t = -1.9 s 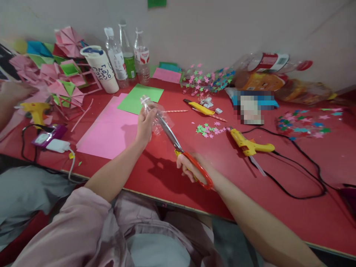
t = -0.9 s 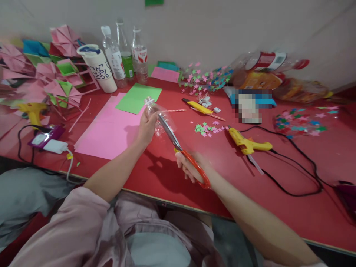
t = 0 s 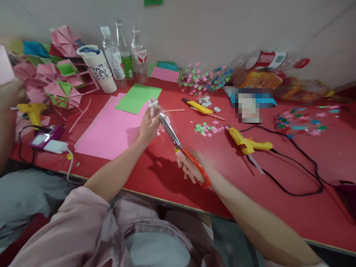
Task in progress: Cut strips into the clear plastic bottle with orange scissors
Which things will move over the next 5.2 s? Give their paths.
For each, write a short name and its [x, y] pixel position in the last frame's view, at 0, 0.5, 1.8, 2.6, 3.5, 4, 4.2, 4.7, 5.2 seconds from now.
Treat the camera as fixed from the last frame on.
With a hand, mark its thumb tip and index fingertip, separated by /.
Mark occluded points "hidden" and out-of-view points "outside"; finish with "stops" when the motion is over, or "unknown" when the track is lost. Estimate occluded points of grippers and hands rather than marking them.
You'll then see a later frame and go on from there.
clear plastic bottle top section: [158, 116] [157, 115] [157, 114] [157, 116] [160, 117] [161, 119] [161, 120] [161, 118] [146, 112]
orange-handled scissors: [182, 149] [183, 148] [184, 147] [184, 148] [186, 144] [186, 146] [187, 146] [187, 143] [182, 151]
left hand: [161, 112]/[158, 110] [160, 111]/[158, 110] [163, 117]/[161, 109] [164, 117]/[161, 110] [158, 114]/[159, 106] [157, 113]/[163, 110] [156, 115]/[162, 111] [164, 111]/[161, 111] [147, 102]/[145, 106]
right hand: [171, 149]/[180, 164] [176, 149]/[180, 164] [177, 147]/[181, 163] [171, 148]/[181, 163] [173, 144]/[186, 156] [173, 146]/[186, 157] [173, 146]/[186, 157] [174, 142]/[184, 155] [169, 158]/[191, 162]

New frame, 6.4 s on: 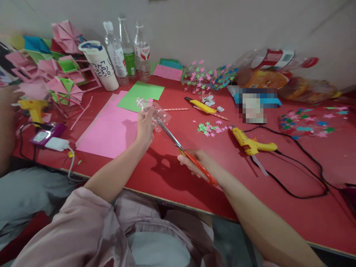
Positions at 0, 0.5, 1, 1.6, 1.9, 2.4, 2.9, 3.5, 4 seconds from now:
clear plastic bottle top section: [154, 114] [154, 114] [153, 113] [154, 111] [153, 112] [155, 112] [156, 114] [151, 106] [155, 109]
orange-handled scissors: [184, 152] [183, 152] [181, 152] [183, 152] [181, 152] [183, 151] [182, 152] [176, 139] [178, 142]
left hand: [153, 104]/[153, 108] [153, 105]/[152, 108] [151, 104]/[150, 108] [155, 102]/[151, 104] [154, 101]/[150, 106] [157, 102]/[152, 106] [157, 103]/[153, 108] [150, 98]/[147, 101] [154, 103]/[151, 104]
right hand: [171, 156]/[184, 165] [168, 154]/[183, 165] [168, 154]/[183, 164] [171, 153]/[183, 165] [168, 154]/[182, 165] [170, 153]/[180, 166] [169, 152]/[183, 165] [163, 143]/[175, 153] [166, 144]/[177, 155]

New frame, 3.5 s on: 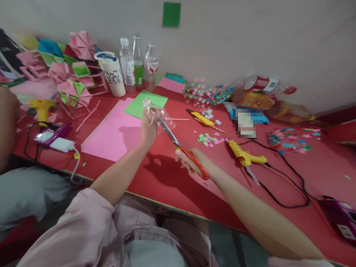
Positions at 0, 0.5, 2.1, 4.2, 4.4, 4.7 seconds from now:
clear plastic bottle top section: [158, 116] [161, 119] [163, 120] [172, 122] [172, 124] [170, 127]
orange-handled scissors: [180, 148] [181, 151] [184, 149] [191, 146] [191, 146] [186, 149]
left hand: [158, 108]/[155, 110] [160, 113]/[158, 113] [165, 120]/[163, 116] [172, 121]/[170, 115] [174, 121]/[170, 115] [171, 126]/[168, 120]
right hand: [169, 150]/[178, 161] [171, 152]/[180, 163] [175, 148]/[183, 164] [182, 144]/[188, 160] [183, 144]/[188, 162] [178, 147]/[184, 164]

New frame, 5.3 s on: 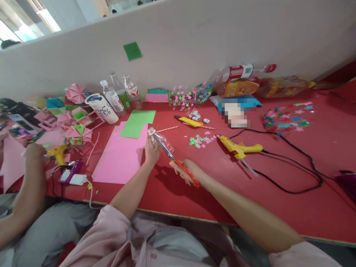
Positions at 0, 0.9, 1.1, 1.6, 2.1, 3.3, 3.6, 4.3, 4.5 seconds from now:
clear plastic bottle top section: [159, 140] [152, 137] [151, 136] [166, 142] [167, 144] [146, 136] stops
orange-handled scissors: [174, 159] [175, 160] [178, 155] [188, 146] [184, 149] [174, 160] stops
right hand: [164, 161]/[178, 172] [166, 160]/[177, 175] [169, 156]/[179, 168] [176, 144]/[184, 155] [174, 149]/[182, 158] [165, 169]/[180, 174] stops

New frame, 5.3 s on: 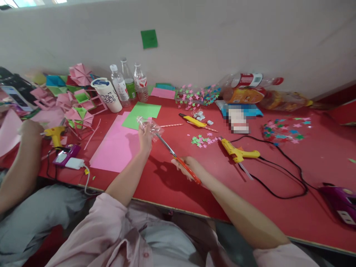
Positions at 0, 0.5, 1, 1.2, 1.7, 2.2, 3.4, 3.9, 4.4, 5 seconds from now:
clear plastic bottle top section: [150, 128] [153, 128] [153, 128] [153, 127] [153, 127] [154, 127] [157, 129] stops
left hand: [151, 121]/[148, 124] [154, 119]/[150, 124] [154, 120]/[151, 124] [153, 120]/[150, 124] [153, 120]/[150, 123] [155, 120]/[150, 121] [159, 123]/[155, 124] [159, 125]/[156, 124] [160, 127]/[157, 124] [159, 129]/[157, 124]

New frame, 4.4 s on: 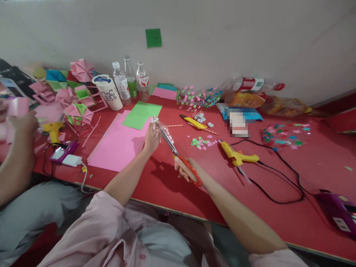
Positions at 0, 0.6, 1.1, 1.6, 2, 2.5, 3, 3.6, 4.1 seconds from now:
left hand: [161, 127]/[158, 124] [159, 129]/[158, 124] [162, 130]/[160, 124] [163, 132]/[161, 125] [166, 134]/[164, 128] [165, 133]/[164, 127] [161, 127]/[158, 125] [163, 127]/[163, 126] [160, 129]/[162, 126]

